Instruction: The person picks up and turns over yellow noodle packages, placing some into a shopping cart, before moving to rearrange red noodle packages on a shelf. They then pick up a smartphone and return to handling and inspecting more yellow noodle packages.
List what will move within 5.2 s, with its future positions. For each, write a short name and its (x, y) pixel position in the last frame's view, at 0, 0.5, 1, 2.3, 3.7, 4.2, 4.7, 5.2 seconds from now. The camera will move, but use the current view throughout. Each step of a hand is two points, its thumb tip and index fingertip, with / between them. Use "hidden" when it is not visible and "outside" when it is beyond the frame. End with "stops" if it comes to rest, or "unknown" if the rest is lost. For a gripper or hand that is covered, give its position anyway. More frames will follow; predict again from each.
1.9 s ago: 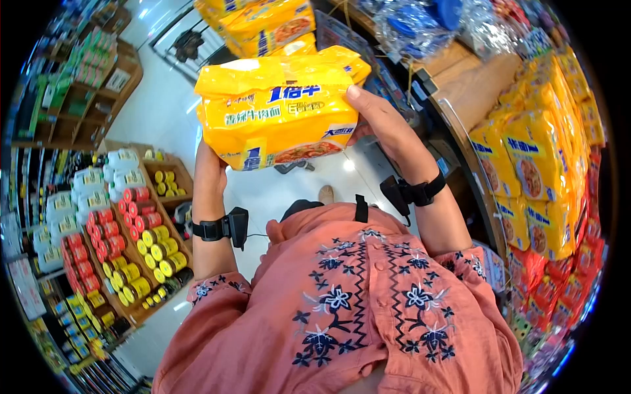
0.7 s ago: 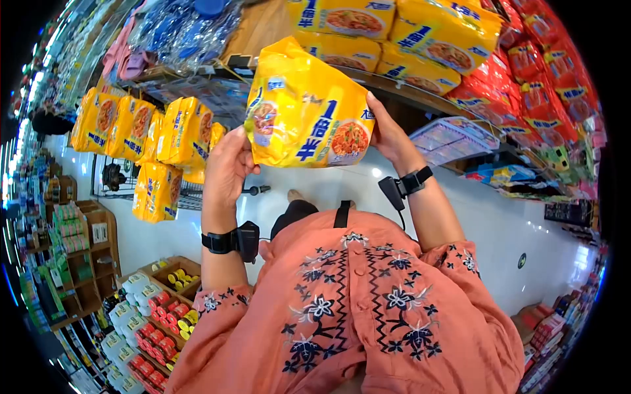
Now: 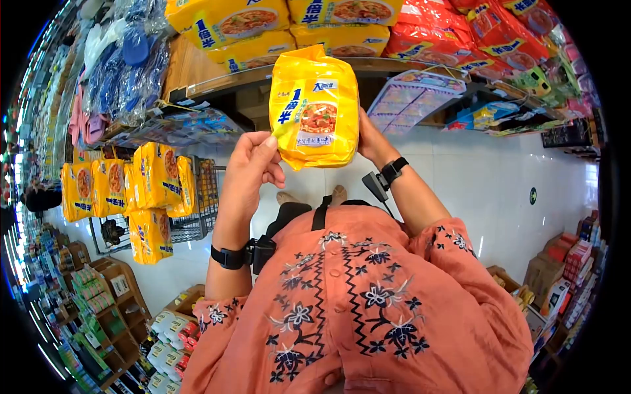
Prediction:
yellow noodle multipack: (314, 108) (311, 108) (282, 110) (252, 124) (194, 149) (190, 146) (209, 122) (211, 102)
left hand: (270, 140)/(273, 138) (270, 141)/(272, 137) (248, 132)/(225, 110) (202, 167)/(221, 150) (205, 163)/(231, 137) (202, 160)/(228, 133) (183, 164)/(194, 144) (163, 156)/(176, 133)
right hand: (355, 101)/(334, 102) (348, 99)/(325, 106) (335, 93)/(312, 102) (298, 106)/(301, 91) (205, 112)/(175, 120) (207, 108)/(183, 117) (248, 104)/(249, 103) (281, 77)/(272, 71)

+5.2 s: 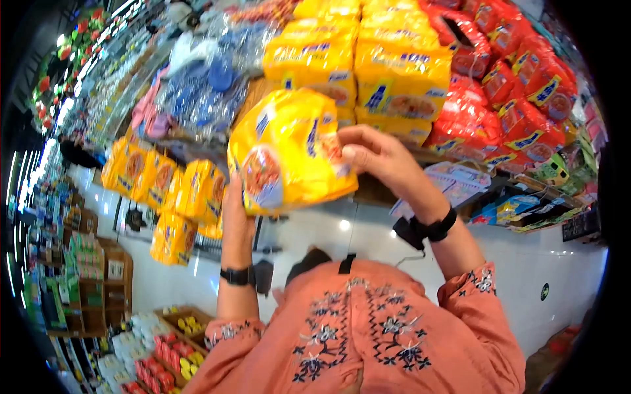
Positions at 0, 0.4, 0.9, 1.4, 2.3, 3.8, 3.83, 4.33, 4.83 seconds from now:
yellow noodle multipack: (289, 151) (325, 74) outside outside (383, 7) outside outside outside outside
left hand: (234, 175)/(247, 163) (246, 65)/(272, 56) outside outside outside outside outside outside outside
right hand: (346, 151)/(339, 144) (385, 67)/(352, 65) outside outside outside outside outside outside outside

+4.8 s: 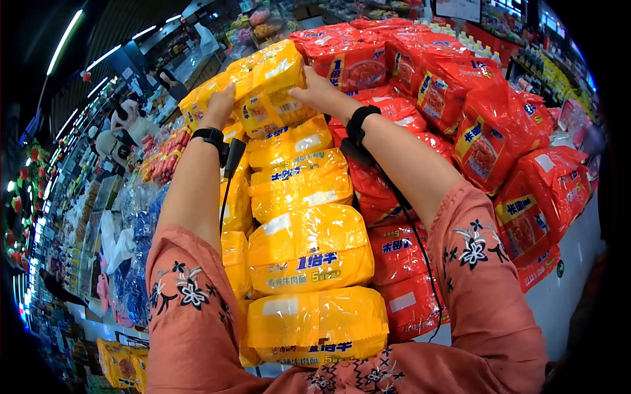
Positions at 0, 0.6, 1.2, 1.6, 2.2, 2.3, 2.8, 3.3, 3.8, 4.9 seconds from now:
yellow noodle multipack: (269, 89) (124, 312) stops
yellow noodle multipack: hidden hidden (192, 381) (192, 381) (195, 383) (193, 381) (192, 384) (188, 385) (184, 382) (180, 368)
left hand: (231, 81)/(229, 95) (82, 268)/(90, 235) (126, 382)/(130, 377) outside outside outside outside outside/(173, 391) (169, 393)/(173, 388) (148, 392)/(158, 387)
right hand: (291, 90)/(300, 71) (266, 109)/(257, 100) outside/(197, 393) (178, 372)/(186, 370) (178, 378)/(186, 367) (182, 380)/(186, 368) (185, 382)/(185, 374) (169, 371)/(177, 369) (166, 369)/(175, 371) (177, 364)/(176, 364)

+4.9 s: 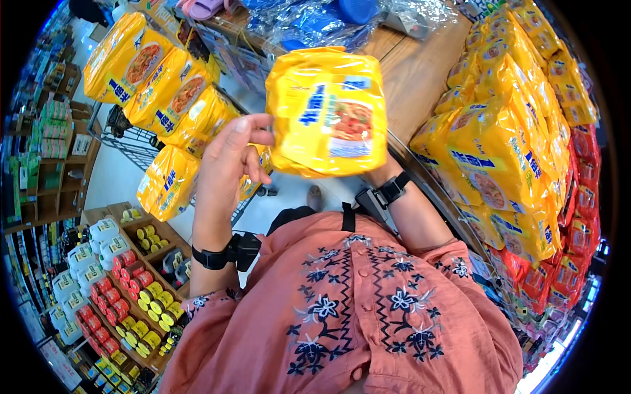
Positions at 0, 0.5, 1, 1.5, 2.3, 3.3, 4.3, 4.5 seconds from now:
yellow noodle multipack: (326, 113) (330, 121) (321, 120) (323, 118) (320, 133) (341, 121) (320, 123) (316, 120)
left hand: (241, 119)/(264, 118) (262, 117)/(294, 109) (265, 116)/(296, 111) (246, 102)/(275, 103) (260, 116)/(276, 112) (295, 109)/(304, 96) (264, 105)/(280, 101) (258, 105)/(275, 101)
right hand: (348, 106)/(324, 103) (366, 115)/(339, 110) (391, 99)/(371, 90) (391, 106)/(364, 104) (368, 128)/(352, 125) (374, 114)/(350, 117) (382, 103)/(359, 107) (377, 101)/(356, 104)

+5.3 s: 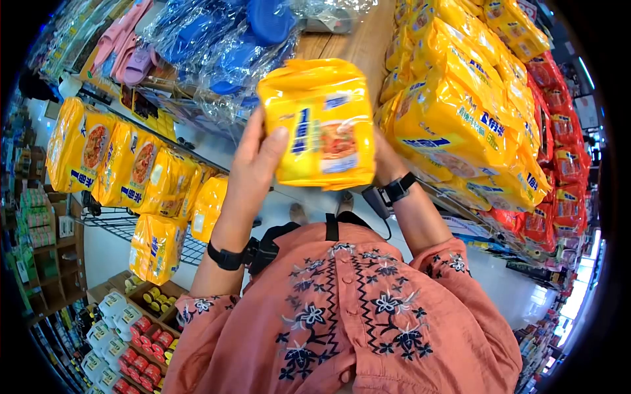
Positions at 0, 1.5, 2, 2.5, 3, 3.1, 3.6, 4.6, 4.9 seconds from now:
yellow noodle multipack: (317, 124) (330, 118) (321, 119) (321, 118) (293, 75) (338, 46) hidden outside outside
left hand: (284, 131)/(278, 102) (297, 179)/(244, 110) (282, 176)/(247, 124) (285, 195)/(265, 142) (114, 154)/(168, 93) (111, 72)/(196, 19) unknown
right hand: (356, 108)/(332, 108) (356, 112)/(321, 104) (352, 108)/(313, 104) (341, 115)/(309, 108) (431, 112)/(387, 90) (484, 108)/(440, 74) unknown

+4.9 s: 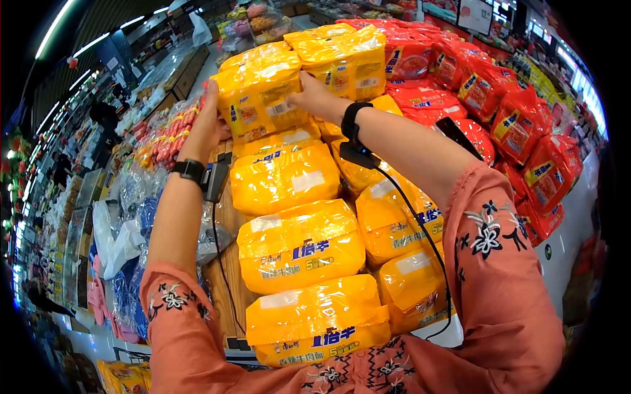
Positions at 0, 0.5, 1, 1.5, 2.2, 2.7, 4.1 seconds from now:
left hand: (212, 80)/(232, 88) (226, 89)/(238, 96) (225, 90)/(231, 98) (81, 267)/(106, 231) outside outside outside
right hand: (285, 96)/(292, 80) (290, 93)/(291, 82) (291, 93)/(293, 87) (206, 128)/(203, 87) outside outside outside

